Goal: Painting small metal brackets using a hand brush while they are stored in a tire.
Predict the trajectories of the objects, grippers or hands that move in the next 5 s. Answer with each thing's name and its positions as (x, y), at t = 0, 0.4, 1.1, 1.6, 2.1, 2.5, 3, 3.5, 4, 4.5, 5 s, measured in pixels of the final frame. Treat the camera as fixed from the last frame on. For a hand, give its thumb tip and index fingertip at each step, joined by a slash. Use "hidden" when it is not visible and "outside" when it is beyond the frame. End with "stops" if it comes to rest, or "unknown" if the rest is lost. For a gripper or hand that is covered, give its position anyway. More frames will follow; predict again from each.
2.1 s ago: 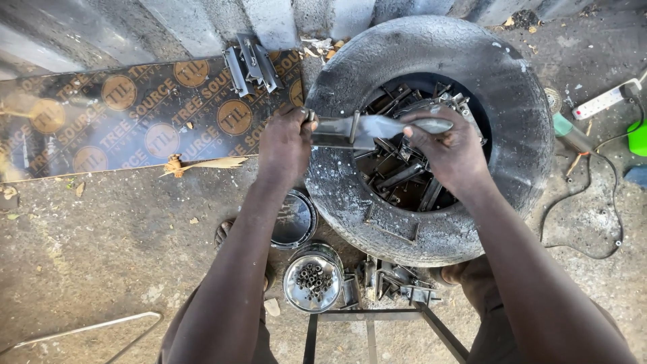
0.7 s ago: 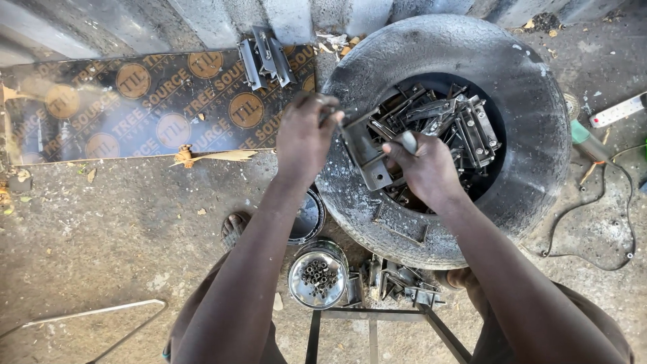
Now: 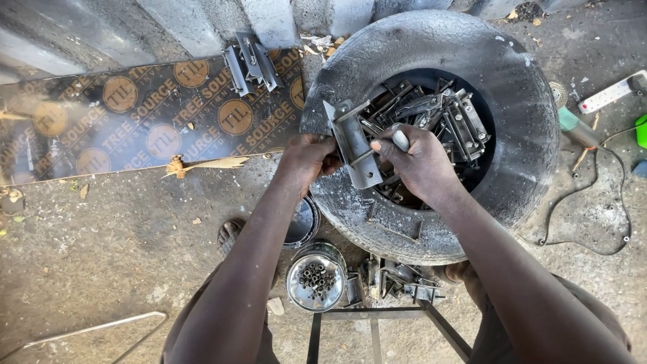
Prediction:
paint brush: (398, 141) (428, 124) (401, 118) (399, 122) (412, 114) (402, 133) (411, 115) (444, 88) (434, 105) (428, 91) (408, 131)
metal angle bracket with two studs: (353, 144) (338, 133) (335, 130) (340, 127) (351, 136) (350, 141) (358, 153) (363, 157) (358, 153) (357, 138) (359, 143)
left hand: (333, 144)/(336, 149) (320, 140)/(322, 138) (319, 136)/(322, 136) (321, 135)/(325, 134) (327, 141)/(330, 138) (332, 138)/(332, 135) (344, 145)/(338, 140) (351, 154)/(344, 148) (347, 150)/(340, 147) (338, 143)/(334, 134) (341, 144)/(340, 136)
right hand: (373, 143)/(376, 147) (445, 92)/(423, 116) (408, 108)/(406, 111) (410, 111)/(405, 115) (428, 95)/(421, 102) (414, 114)/(411, 122) (421, 99)/(418, 107) (464, 75)/(453, 82) (449, 90)/(443, 98) (454, 90)/(440, 83) (423, 112)/(416, 120)

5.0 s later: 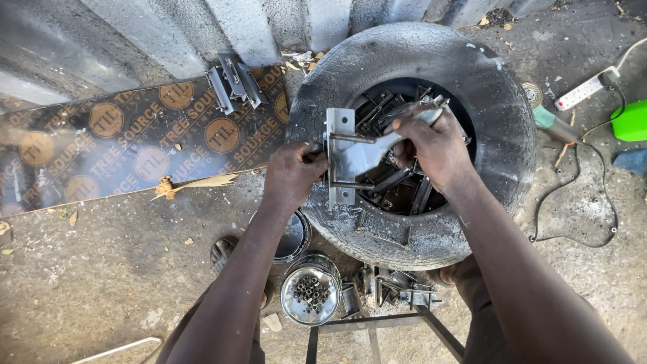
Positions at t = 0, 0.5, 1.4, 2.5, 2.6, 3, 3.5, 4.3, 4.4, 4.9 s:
paint brush: (385, 143) (379, 126) (379, 143) (381, 131) (378, 137) (382, 141) (380, 165) (393, 149) (388, 134) (388, 149)
metal angle bracket with two studs: (342, 156) (331, 143) (318, 137) (323, 124) (324, 124) (326, 134) (310, 123) (320, 131) (327, 134) (325, 137)
left hand: (323, 158)/(323, 150) (315, 149)/(314, 143) (302, 148)/(302, 147) (314, 141)/(307, 130) (314, 141)/(308, 130) (317, 146)/(315, 134) (297, 138)/(300, 135) (310, 147)/(309, 136) (314, 146)/(313, 137) (316, 150)/(315, 139)
right hand: (398, 124)/(392, 131) (394, 118)/(381, 117) (385, 132)/(376, 134) (389, 129)/(380, 123) (383, 132)/(373, 128) (390, 131)/(378, 129) (383, 159)/(372, 161) (402, 137)/(389, 138) (404, 127)/(388, 125) (405, 134)/(391, 137)

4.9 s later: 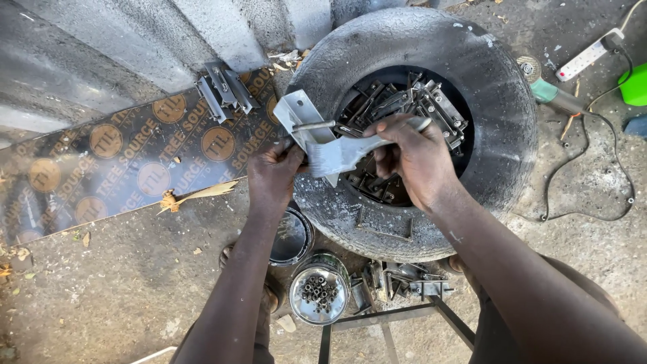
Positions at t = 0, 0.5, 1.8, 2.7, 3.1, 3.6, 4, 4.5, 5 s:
paint brush: (368, 144) (367, 128) (378, 146) (381, 109) (404, 102) (397, 116) (390, 113) (394, 89) (399, 107)
metal angle bracket with two studs: (308, 136) (319, 135) (297, 127) (329, 164) (321, 145) (323, 148) (322, 156) (328, 172) (329, 196)
left hand: (301, 151)/(299, 139) (306, 151)/(303, 142) (289, 143)/(288, 138) (311, 166)/(314, 156) (307, 154)/(309, 147) (306, 157)/(305, 149) (309, 161)/(307, 158) (313, 171)/(314, 175) (320, 187)/(327, 186)
right hand: (383, 125)/(370, 130) (394, 118)/(374, 122) (384, 132)/(378, 140) (391, 115)/(383, 100) (425, 94)/(412, 90) (416, 104)/(404, 103) (399, 112)/(392, 107) (412, 100)/(406, 79) (415, 113)/(404, 105)

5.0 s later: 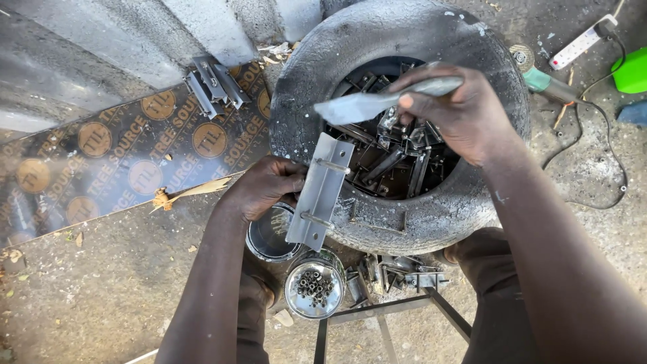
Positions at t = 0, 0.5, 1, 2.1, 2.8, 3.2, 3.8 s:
paint brush: (388, 99) (367, 129) (404, 94) (391, 94) (365, 124) (365, 126) (406, 120)
metal angle bracket with two studs: (320, 191) (317, 199) (318, 170) (318, 147) (295, 122) (303, 138) (302, 139)
left hand: (311, 183)/(318, 181) (309, 181)/(315, 182) (304, 172)/(310, 163) (300, 155)/(304, 144) (283, 140)/(282, 137) (287, 144)/(286, 142) (285, 147)/(287, 144)
right hand: (404, 105)/(393, 97) (387, 132)/(371, 125) (420, 80)/(421, 81) (415, 85)/(405, 85) (386, 113)/(377, 117) (374, 116)/(371, 116) (422, 83)/(411, 103)

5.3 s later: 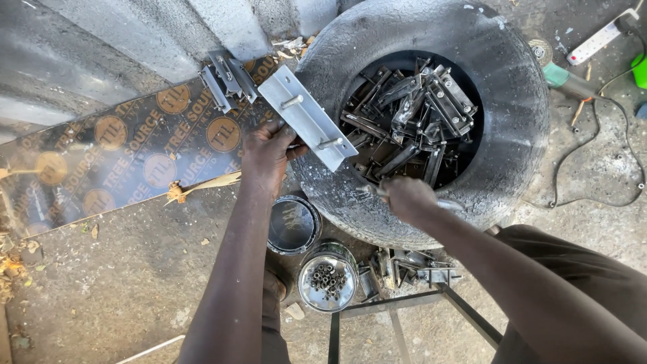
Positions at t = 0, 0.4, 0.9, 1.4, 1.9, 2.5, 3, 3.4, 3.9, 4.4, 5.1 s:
paint brush: (437, 204) (479, 144) (482, 153) (471, 158) (464, 159) (454, 166) (459, 163) (445, 188) (443, 183) (359, 183) (282, 102)
metal angle bracket with two studs: (307, 118) (347, 143) (378, 144) (387, 142) (390, 142) (384, 141) (381, 139) (391, 142) (399, 147) (326, 186) (240, 76)
flat metal strip with two bolts: (386, 195) (457, 127) (464, 132) (451, 141) (441, 142) (416, 135) (424, 136) (404, 148) (407, 159) (334, 192) (248, 75)
left hand: (295, 129)/(299, 123) (336, 142)/(339, 137) (360, 144)/(364, 140) (371, 145)/(372, 142) (377, 146)/(379, 143) (371, 141)/(375, 139) (365, 139)/(368, 137) (377, 141)/(380, 137) (388, 145)/(379, 140) (253, 119)/(252, 117) (211, 200)/(199, 195)
right hand: (394, 201)/(390, 197) (456, 113)/(438, 105) (453, 127)/(437, 117) (440, 137)/(422, 124) (431, 141)/(416, 128) (418, 150)/(417, 144) (418, 153)/(420, 134) (407, 160)/(399, 153) (402, 177)/(393, 158) (337, 211)/(351, 188) (254, 68)/(259, 77)

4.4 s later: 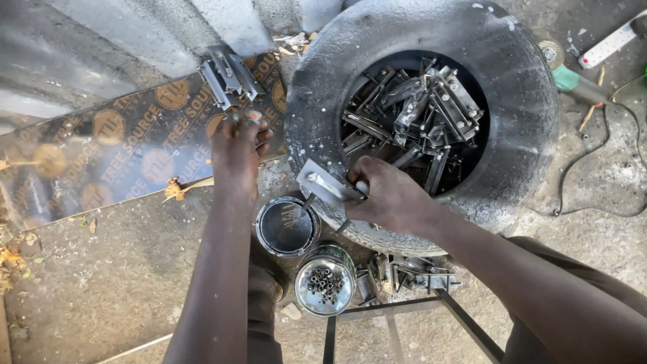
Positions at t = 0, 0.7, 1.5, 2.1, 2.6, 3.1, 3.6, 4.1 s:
paint brush: (362, 188) (286, 100) (265, 143) hidden hidden (436, 261) (463, 226) (374, 207)
metal angle bracket with two studs: (329, 192) (242, 72) hidden hidden (246, 87) stops
flat metal strip with two bolts: (337, 197) (264, 70) hidden hidden hidden hidden hidden hidden
metal angle bracket with two studs: (385, 272) (385, 272) (385, 272) (385, 272) (385, 282) (371, 215) (327, 186) (332, 195)
flat metal strip with two bolts: hidden hidden hidden hidden hidden (416, 223) (475, 162) (363, 190)
left hand: (255, 120)/(253, 117) (209, 204)/(197, 198) (200, 177)/(189, 170) (296, 205)/(289, 211) (328, 185)/(324, 187) (318, 180)/(353, 187) (322, 163)/(342, 157) (345, 171)/(333, 177)
right hand: (338, 217)/(354, 193) (257, 64)/(262, 74) (228, 116)/(226, 121) (384, 290)/(388, 290) (387, 271)/(396, 283) (405, 224)/(415, 246) (472, 145)/(470, 170) (357, 213)/(363, 209)

